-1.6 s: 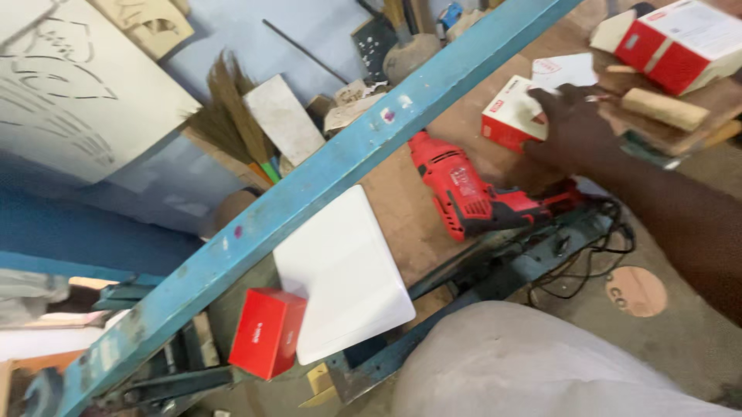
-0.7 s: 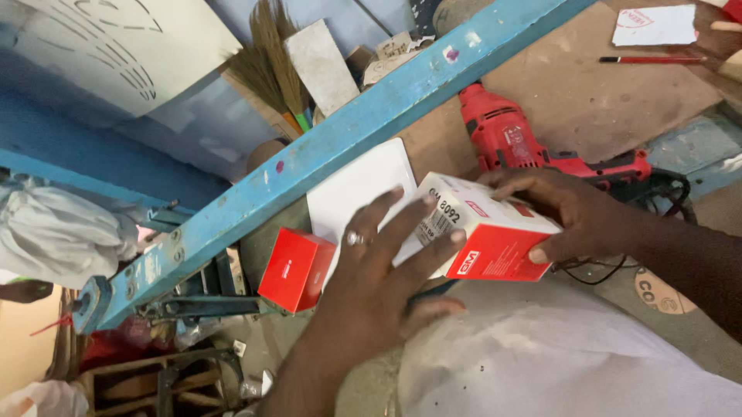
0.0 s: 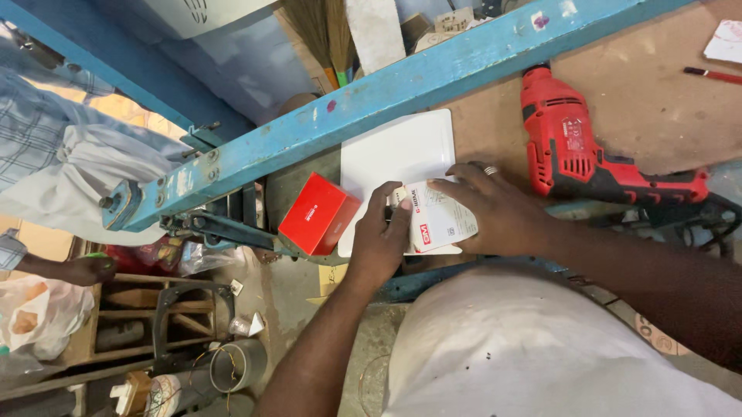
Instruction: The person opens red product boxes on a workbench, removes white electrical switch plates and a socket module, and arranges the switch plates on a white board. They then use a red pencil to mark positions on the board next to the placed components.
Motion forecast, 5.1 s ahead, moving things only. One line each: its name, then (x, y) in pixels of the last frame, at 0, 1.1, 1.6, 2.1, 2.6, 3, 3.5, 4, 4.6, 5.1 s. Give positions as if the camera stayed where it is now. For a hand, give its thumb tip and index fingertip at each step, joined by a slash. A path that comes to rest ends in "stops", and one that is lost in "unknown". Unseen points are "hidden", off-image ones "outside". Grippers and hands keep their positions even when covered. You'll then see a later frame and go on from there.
left hand: (409, 204)/(402, 187) (418, 228)/(399, 187) (407, 221)/(401, 189) (408, 235)/(407, 205) (412, 215)/(405, 191) (425, 237)/(416, 194) (418, 245)/(404, 198) (415, 249)/(404, 204) (422, 240)/(409, 219) (425, 234)/(407, 235)
right hand: (457, 249)/(432, 184) (465, 240)/(432, 191) (463, 239)/(429, 200) (472, 249)/(435, 208) (476, 235)/(444, 188) (477, 233)/(442, 200) (473, 242)/(439, 208) (479, 251)/(445, 215) (472, 249)/(445, 204) (477, 250)/(448, 209)

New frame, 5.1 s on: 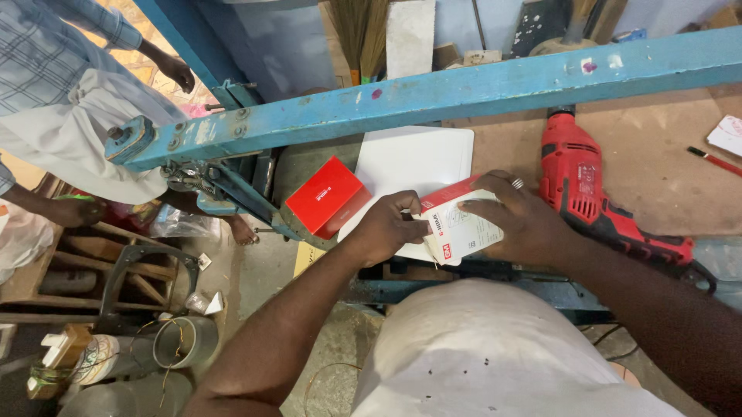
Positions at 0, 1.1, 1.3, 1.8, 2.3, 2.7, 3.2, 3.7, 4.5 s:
white and red GM switch carton: (461, 221) (420, 191) (423, 187) (406, 190) (418, 174) stops
wooden-handled file: hidden outside outside outside outside (537, 235) (504, 228) (481, 223) (465, 224)
left hand: (433, 227)/(416, 225) (411, 212)/(421, 164) (405, 211)/(418, 163) (441, 227)/(380, 189) (444, 205)/(395, 162) (440, 209)/(391, 158) (440, 211)/(388, 155) (442, 213)/(387, 160) (446, 212)/(375, 158)
right hand: (476, 252)/(463, 207) (678, 153)/(675, 133) (729, 175)/(730, 161) outside outside (554, 262)/(531, 217) (520, 255)/(490, 211) (479, 229)/(453, 207) (473, 248)/(448, 206)

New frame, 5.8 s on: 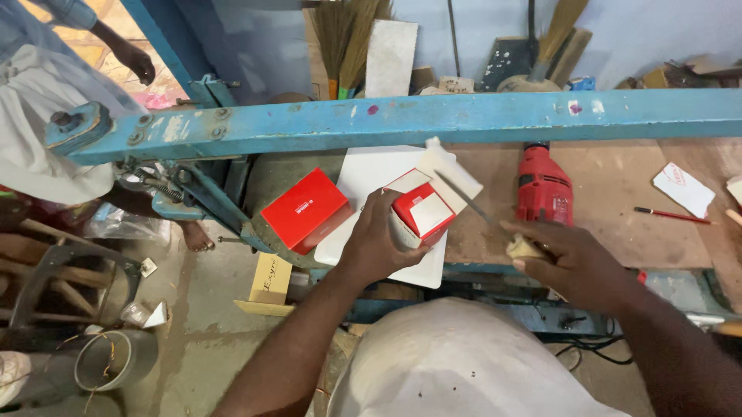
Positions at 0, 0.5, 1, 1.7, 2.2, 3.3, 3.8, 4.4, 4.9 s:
white and red GM switch carton: (420, 206) (415, 208) (471, 220) (500, 224) (492, 227) (491, 229) (353, 196) (412, 269) (547, 277)
red inner product box: hidden hidden hidden hidden (504, 223) (522, 254) (500, 243) (418, 203) (418, 203)
wooden-handled file: (501, 229) (658, 239) (663, 233) stops
left hand: (427, 251)/(399, 192) (427, 250)/(391, 176) (461, 263)/(452, 181) (470, 269)/(481, 192) (482, 270)/(480, 193) (470, 230)/(529, 209) (332, 248)/(325, 161) (408, 325)/(377, 235) (504, 338)/(495, 236)
right hand: (521, 265)/(510, 228) (658, 255)/(663, 234) (502, 265)/(504, 222) (514, 240)/(510, 227) (518, 262)/(519, 254) (535, 259)/(490, 231) (530, 253)/(502, 241) (472, 272)/(460, 221) (543, 342)/(534, 309)

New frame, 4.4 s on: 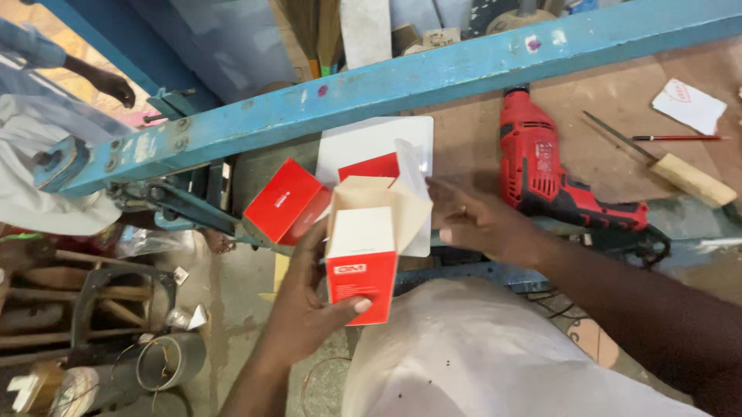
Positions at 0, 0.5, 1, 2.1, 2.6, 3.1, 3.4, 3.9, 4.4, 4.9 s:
white and red GM switch carton: (369, 246) (525, 229) outside hidden hidden hidden hidden hidden hidden hidden
red inner product box: (371, 170) (371, 170) (379, 184) (399, 177) (402, 179) (400, 182) (397, 181) (391, 180) stops
left hand: (368, 301)/(332, 217) (476, 299)/(453, 198) (371, 214)/(354, 165) (385, 202)/(369, 172) (393, 204)/(377, 178) (414, 211)/(378, 194) (415, 210)/(380, 200) (408, 208)/(375, 195) (403, 210)/(375, 194) (402, 207)/(372, 192)
right hand: (441, 237)/(428, 187) (524, 295)/(516, 263) outside unknown

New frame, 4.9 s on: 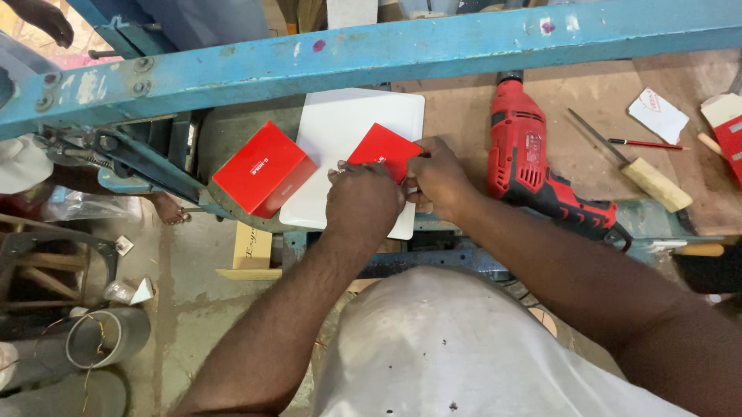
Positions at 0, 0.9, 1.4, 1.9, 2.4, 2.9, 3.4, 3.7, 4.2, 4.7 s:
red inner product box: (381, 156) (385, 165) (380, 171) (376, 174) (373, 175) (373, 177) (372, 178) (372, 179) (378, 254) (402, 279)
left hand: (394, 189)/(363, 171) (396, 199)/(365, 167) (384, 221)/(356, 178) (383, 221)/(354, 180) (382, 218)/(353, 181) (383, 221)/(354, 184) (384, 224)/(355, 187) (377, 221)/(351, 184) (343, 260)/(359, 192) (382, 248)/(406, 212)
right hand: (408, 170)/(406, 152) (405, 189)/(407, 150) (394, 192)/(403, 155) (403, 187)/(406, 155) (393, 187)/(405, 156) (395, 192)/(400, 158) (402, 188)/(401, 161) (400, 194)/(404, 165) (403, 283)/(368, 201) (415, 291)/(401, 225)

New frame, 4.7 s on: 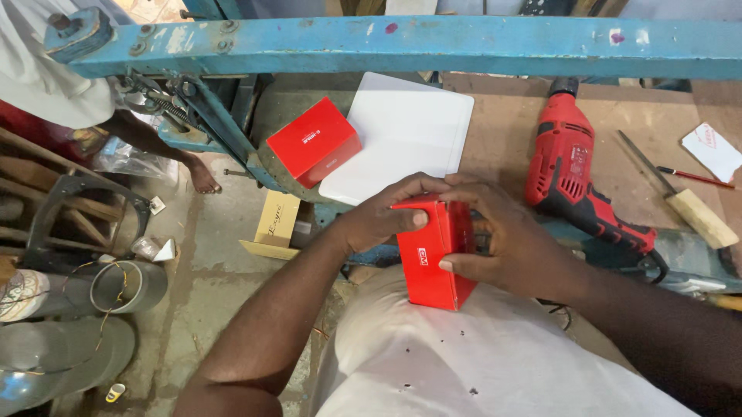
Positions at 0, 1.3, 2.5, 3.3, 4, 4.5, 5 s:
red inner product box: (436, 251) (430, 240) (407, 221) (405, 204) (429, 226) (423, 227) (405, 169)
white switch with red indicator: hidden (420, 241) (397, 208) (400, 201) (427, 227) (493, 187) (467, 175)
left hand: (423, 216)/(447, 192) (400, 212)/(406, 190) (367, 168)/(372, 175) (366, 149)/(376, 150) (401, 164)/(418, 168) (394, 180)/(403, 188) (371, 130)/(381, 135)
right hand: (447, 262)/(443, 199) (525, 232)/(511, 182) (441, 230)/(434, 192) (441, 239)/(425, 214) (434, 241)/(435, 225) (505, 196)/(503, 189) (486, 189)/(483, 179)

